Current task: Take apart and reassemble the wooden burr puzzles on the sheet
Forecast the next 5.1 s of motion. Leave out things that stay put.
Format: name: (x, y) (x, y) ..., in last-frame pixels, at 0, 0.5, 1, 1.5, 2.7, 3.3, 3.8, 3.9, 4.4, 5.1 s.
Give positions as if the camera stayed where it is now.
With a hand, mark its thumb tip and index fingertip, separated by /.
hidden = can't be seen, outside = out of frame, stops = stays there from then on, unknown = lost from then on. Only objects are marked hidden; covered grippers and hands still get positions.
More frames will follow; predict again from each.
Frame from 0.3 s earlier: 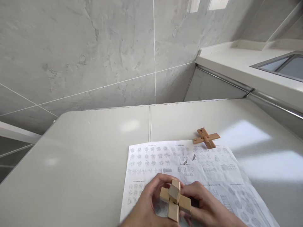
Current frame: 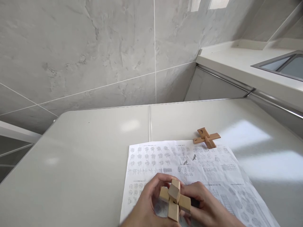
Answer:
light wooden bar with narrow waist: (174, 205) (174, 205) (172, 195) (173, 194) (173, 191) (161, 176) (141, 158) (139, 157) stops
light wooden bar with square notch: (175, 199) (175, 199) (170, 191) (170, 190) (167, 189) (173, 173) (174, 169) (174, 168) (171, 174) (171, 178)
light wooden notched bar: (174, 194) (175, 194) (177, 189) (178, 189) (166, 189) (177, 170) (179, 165) (179, 164) (175, 170) (173, 178)
left hand: outside/(176, 187) outside/(176, 188) (186, 219)/(169, 178) (187, 215)/(172, 176) (186, 208)/(172, 178) (170, 184)/(160, 164) (144, 163)/(140, 150) (142, 162)/(139, 147) (171, 190)/(168, 178) (166, 182)/(170, 184)
right hand: (171, 210)/(183, 219) (171, 207)/(186, 215) (175, 194)/(174, 195) (176, 192)/(176, 192) (181, 185)/(177, 189) (186, 174)/(182, 176) (186, 171)/(182, 172) (187, 171)/(183, 172) (183, 175)/(180, 177) (180, 181)/(178, 189)

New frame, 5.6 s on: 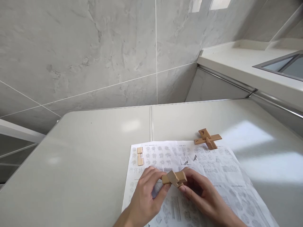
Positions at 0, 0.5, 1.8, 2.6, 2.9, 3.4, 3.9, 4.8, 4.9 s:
light wooden bar with narrow waist: (140, 156) (140, 156) (140, 156) (140, 156) (140, 156) (138, 160) (135, 159) stops
light wooden bar with square notch: (173, 178) (167, 171) (166, 179) (157, 171) (146, 158) (142, 156) (138, 155) stops
light wooden notched bar: (174, 179) (176, 180) (172, 177) (162, 169) (151, 156) (147, 153) (142, 151) stops
left hand: (168, 182)/(172, 183) (165, 178)/(163, 184) (175, 191)/(169, 167) (162, 176)/(161, 160) (152, 162)/(148, 149) (147, 158)/(143, 147) (144, 157)/(138, 146) (145, 159)/(135, 145) (145, 159)/(136, 145)
right hand: (179, 185)/(178, 188) (179, 187)/(182, 189) (175, 187)/(173, 184) (179, 185)/(172, 177) (180, 184)/(172, 177) (181, 184)/(172, 177) (181, 183)/(173, 179) stops

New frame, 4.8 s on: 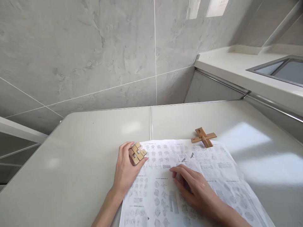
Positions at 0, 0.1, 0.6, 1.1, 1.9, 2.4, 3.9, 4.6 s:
brown slotted plank marked 1: (204, 137) (204, 137) (204, 137) (204, 137) (204, 137) (186, 154) (168, 167) (173, 171)
brown slotted plank marked 2: (205, 138) (205, 138) (205, 138) (205, 138) (205, 138) (188, 156) (174, 175) (186, 185)
brown slotted plank marked 3: (204, 137) (204, 137) (204, 137) (204, 137) (204, 137) (188, 154) (171, 172) (169, 175)
left hand: (144, 156)/(136, 143) (145, 156)/(136, 143) (145, 157)/(137, 143) (146, 158)/(137, 142) (168, 185)/(174, 190) (164, 177)/(170, 170) (166, 176)/(166, 185) (165, 175)/(165, 186)
right hand: (178, 177)/(170, 175) (178, 178)/(171, 175) (178, 178)/(170, 174) (178, 177)/(171, 177) (206, 141)/(201, 144) (185, 165)/(192, 182) (174, 175)/(179, 187) (181, 178)/(183, 189)

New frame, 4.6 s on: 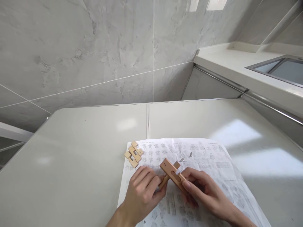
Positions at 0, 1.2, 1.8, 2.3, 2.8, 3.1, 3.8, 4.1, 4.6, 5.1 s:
brown slotted plank marked 1: (172, 174) (172, 174) (174, 162) (174, 162) (174, 162) (174, 162) (173, 167) (172, 177) (171, 191) (171, 192)
brown slotted plank marked 2: (185, 187) (175, 171) (179, 175) (179, 163) (192, 149) (185, 151) (176, 161) (172, 166) (170, 179) (175, 181)
brown slotted plank marked 3: (167, 178) (158, 176) (166, 182) (170, 182) (175, 185) (171, 194) (169, 191) (169, 194) (169, 204) (166, 203)
left hand: (163, 177)/(163, 189) (163, 174)/(157, 189) (168, 183)/(158, 195) (167, 184)/(160, 197) (169, 187)/(166, 201) (166, 180)/(164, 189) (172, 188)/(168, 165) (170, 186)/(168, 163) (167, 184)/(170, 173) (180, 223)/(176, 181)
right hand: (181, 181)/(182, 191) (181, 165)/(178, 164) (181, 180)/(169, 173) (184, 173)/(173, 171) (192, 159)/(187, 150) (187, 162)/(178, 157) (181, 166)/(173, 158) (178, 171)/(169, 158) (179, 175)/(166, 164) (180, 170)/(173, 155)

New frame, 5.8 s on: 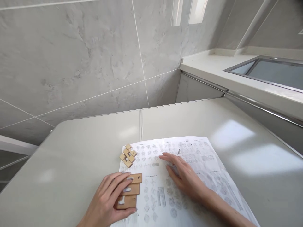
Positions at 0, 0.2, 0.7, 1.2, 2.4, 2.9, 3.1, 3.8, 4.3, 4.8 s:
brown slotted plank marked 1: (130, 189) (126, 186) stops
brown slotted plank marked 3: (125, 202) (121, 198) (119, 199) stops
left hand: (135, 206)/(132, 180) (129, 205)/(127, 178) (107, 162)/(109, 159) (116, 150)/(116, 150) (116, 151)/(117, 151) (115, 152)/(117, 151) (115, 152)/(117, 151) (138, 161)/(127, 145) (134, 159)/(127, 146) (133, 161)/(124, 147)
right hand: (169, 167)/(160, 158) (169, 168)/(160, 159) (174, 161)/(168, 164) (172, 162)/(167, 165) (170, 164)/(166, 168) (170, 165)/(167, 169) (170, 166)/(167, 170) (170, 169)/(166, 173) stops

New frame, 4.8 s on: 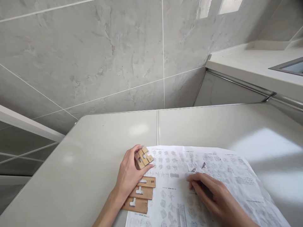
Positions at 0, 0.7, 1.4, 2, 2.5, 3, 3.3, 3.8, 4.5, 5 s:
light wooden bar with narrow waist: (139, 161) (139, 161) (186, 192) (191, 197) (188, 189) (184, 188) (184, 186) (184, 186) hidden hidden
light wooden bar with square notch: (143, 158) (144, 159) (197, 193) (198, 185) (198, 185) (198, 185) (198, 185) (207, 191) (199, 183) (204, 189)
light wooden notched bar: (148, 154) (148, 155) (198, 188) (197, 187) (200, 180) (199, 173) (199, 174) (198, 172) (198, 188) (193, 185)
left hand: (150, 164)/(141, 147) (150, 162)/(140, 145) (199, 209)/(196, 170) outside/(189, 177) (203, 211)/(184, 173) (185, 198)/(182, 175) (190, 199)/(181, 169) (203, 212)/(193, 176) (199, 203)/(182, 171) (204, 217)/(184, 177)
right hand: (193, 183)/(188, 186) (193, 182)/(188, 186) (204, 174)/(198, 176) (195, 205)/(198, 196) (199, 192)/(199, 186) (199, 183)/(199, 181) (198, 183)/(199, 181) (199, 182)/(198, 180) (208, 182)/(198, 187) (203, 182)/(198, 186)

